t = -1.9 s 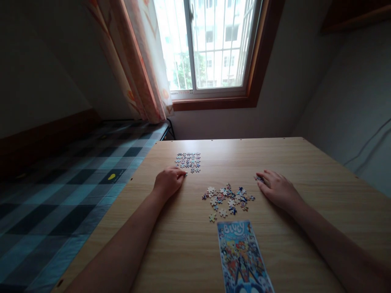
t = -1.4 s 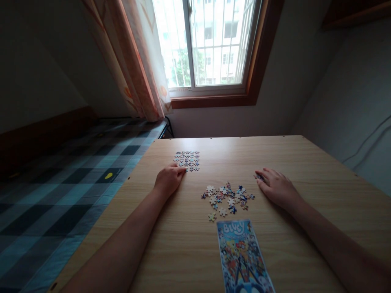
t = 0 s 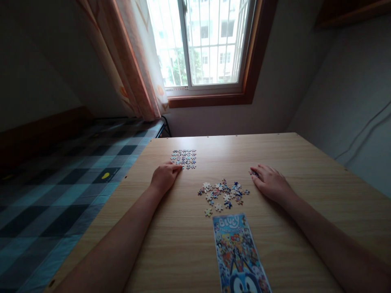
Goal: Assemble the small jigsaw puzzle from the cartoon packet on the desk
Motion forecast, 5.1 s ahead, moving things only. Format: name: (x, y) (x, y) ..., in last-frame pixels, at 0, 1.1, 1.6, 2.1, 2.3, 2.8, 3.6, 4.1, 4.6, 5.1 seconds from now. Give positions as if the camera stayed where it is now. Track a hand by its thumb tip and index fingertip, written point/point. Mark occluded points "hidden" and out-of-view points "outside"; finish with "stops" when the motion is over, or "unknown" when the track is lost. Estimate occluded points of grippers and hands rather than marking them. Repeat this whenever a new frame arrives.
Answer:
small blue patterned jigsaw piece: hidden hidden hidden (257, 176) (257, 176) (256, 174) (255, 170) (229, 192) (175, 168) (176, 169)
left hand: (180, 168)/(182, 167) (186, 169)/(187, 168) (186, 169)/(187, 168) (182, 166)/(185, 164) (181, 165)/(184, 162) (180, 165)/(183, 162) (196, 171)/(200, 170) (229, 194)/(229, 196) (176, 166)/(174, 171) (175, 168)/(175, 168)
right hand: (254, 175)/(251, 169) (254, 175)/(251, 169) (254, 175)/(251, 169) (260, 170)/(256, 163) (263, 169)/(261, 164) (257, 175)/(256, 171) (256, 171)/(255, 172) (233, 197)/(233, 198) (250, 175)/(246, 180) (248, 177)/(244, 183)

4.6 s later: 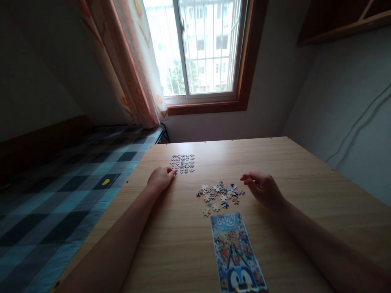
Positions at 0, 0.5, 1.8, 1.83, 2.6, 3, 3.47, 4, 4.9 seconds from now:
small multicolored jigsaw piece: hidden hidden (249, 175) (249, 175) (225, 188) (203, 169) (169, 170) stops
left hand: (175, 170)/(174, 175) (175, 172)/(175, 172) (176, 167)/(177, 166) (177, 167)/(177, 167) (224, 194)/(226, 184) (200, 173)/(200, 170) (168, 172)/(167, 169) (169, 172)/(169, 172) (168, 169)/(168, 169)
right hand: (245, 176)/(241, 181) (243, 178)/(240, 184) (249, 175)/(250, 174) (249, 175)/(250, 174) (232, 192)/(227, 189) (240, 184)/(236, 175) (245, 178)/(240, 174) (244, 179)/(237, 176) (252, 174)/(251, 170)

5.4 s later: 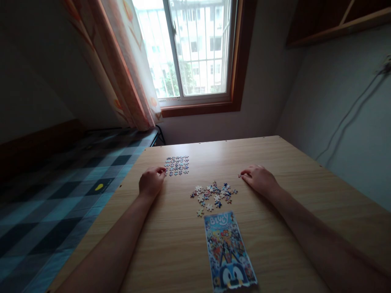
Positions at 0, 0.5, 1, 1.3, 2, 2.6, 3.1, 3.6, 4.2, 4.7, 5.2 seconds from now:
small grayish patterned jigsaw piece: (240, 175) (230, 179) (217, 191) (169, 164) (159, 163) (164, 160) stops
left hand: (164, 172)/(166, 171) (198, 182)/(200, 181) (212, 189)/(214, 190) (170, 166)/(168, 162) (158, 163)/(158, 163) (163, 159)/(162, 160) (164, 160)/(163, 159) (164, 159)/(163, 159) (163, 159)/(162, 159) (162, 157)/(160, 157) (155, 155)/(155, 156)
right hand: (243, 175)/(241, 176) (233, 182)/(234, 183) (223, 194)/(222, 193) (241, 171)/(240, 171) (246, 165)/(245, 166) (244, 166)/(244, 168) (244, 167)/(243, 168) (244, 167)/(243, 168) (243, 167)/(243, 168) (241, 169)/(239, 169) (225, 188)/(216, 181)

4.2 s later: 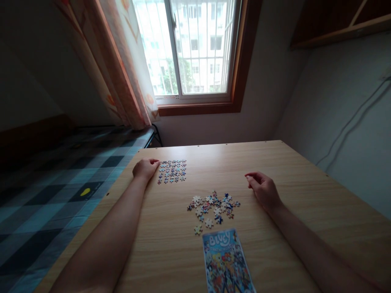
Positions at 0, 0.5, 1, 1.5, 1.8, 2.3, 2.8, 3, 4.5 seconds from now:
small green-gray jigsaw piece: hidden hidden hidden (217, 196) (228, 182) (238, 158) (237, 156) (234, 156) (231, 155)
left hand: (159, 162)/(157, 162) (157, 160)/(155, 160) (149, 158)/(149, 159) (150, 163)/(150, 163) (150, 167)/(150, 166) (150, 167)/(150, 165) (153, 169)/(152, 166) stops
right hand: (246, 175)/(245, 176) (244, 178)/(241, 177) (227, 200)/(217, 191) (224, 198)/(215, 192) (232, 178)/(226, 181) (238, 158)/(237, 158) (240, 156)/(237, 155) (236, 158)/(233, 157) (233, 160)/(229, 154)

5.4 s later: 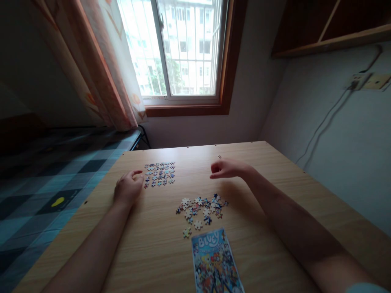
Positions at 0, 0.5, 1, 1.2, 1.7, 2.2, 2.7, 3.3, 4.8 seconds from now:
small dark blue jigsaw piece: (216, 196) (216, 191) (227, 159) (226, 158) (224, 156) stops
right hand: (212, 178)/(216, 177) (220, 194)/(222, 189) (228, 160)/(228, 159) (227, 159)/(227, 159) (226, 159)/(223, 156) (226, 159)/(222, 157) (224, 160)/(221, 158) (224, 160)/(221, 158) (201, 193)/(197, 188)

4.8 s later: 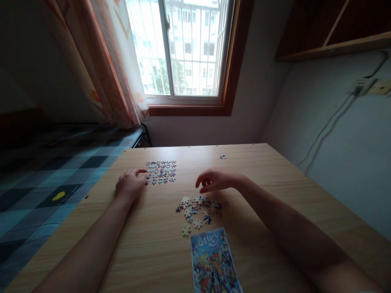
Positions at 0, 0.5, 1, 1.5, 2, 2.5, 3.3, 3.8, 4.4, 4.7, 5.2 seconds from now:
small pale jigsaw piece: (199, 199) (198, 199) (210, 165) (231, 160) (230, 157) stops
small blue and white jigsaw piece: hidden hidden hidden (200, 197) (200, 197) (200, 197) (200, 197) (200, 197) (200, 200) (207, 180) (231, 163)
right hand: (201, 192)/(198, 188) (198, 206)/(196, 199) (211, 164)/(212, 165) (232, 161)/(231, 160) (231, 159)/(229, 157) (230, 159)/(227, 157) (230, 159)/(227, 157) (230, 157)/(227, 155) (203, 199)/(200, 202) (208, 184)/(204, 186) (234, 163)/(230, 163)

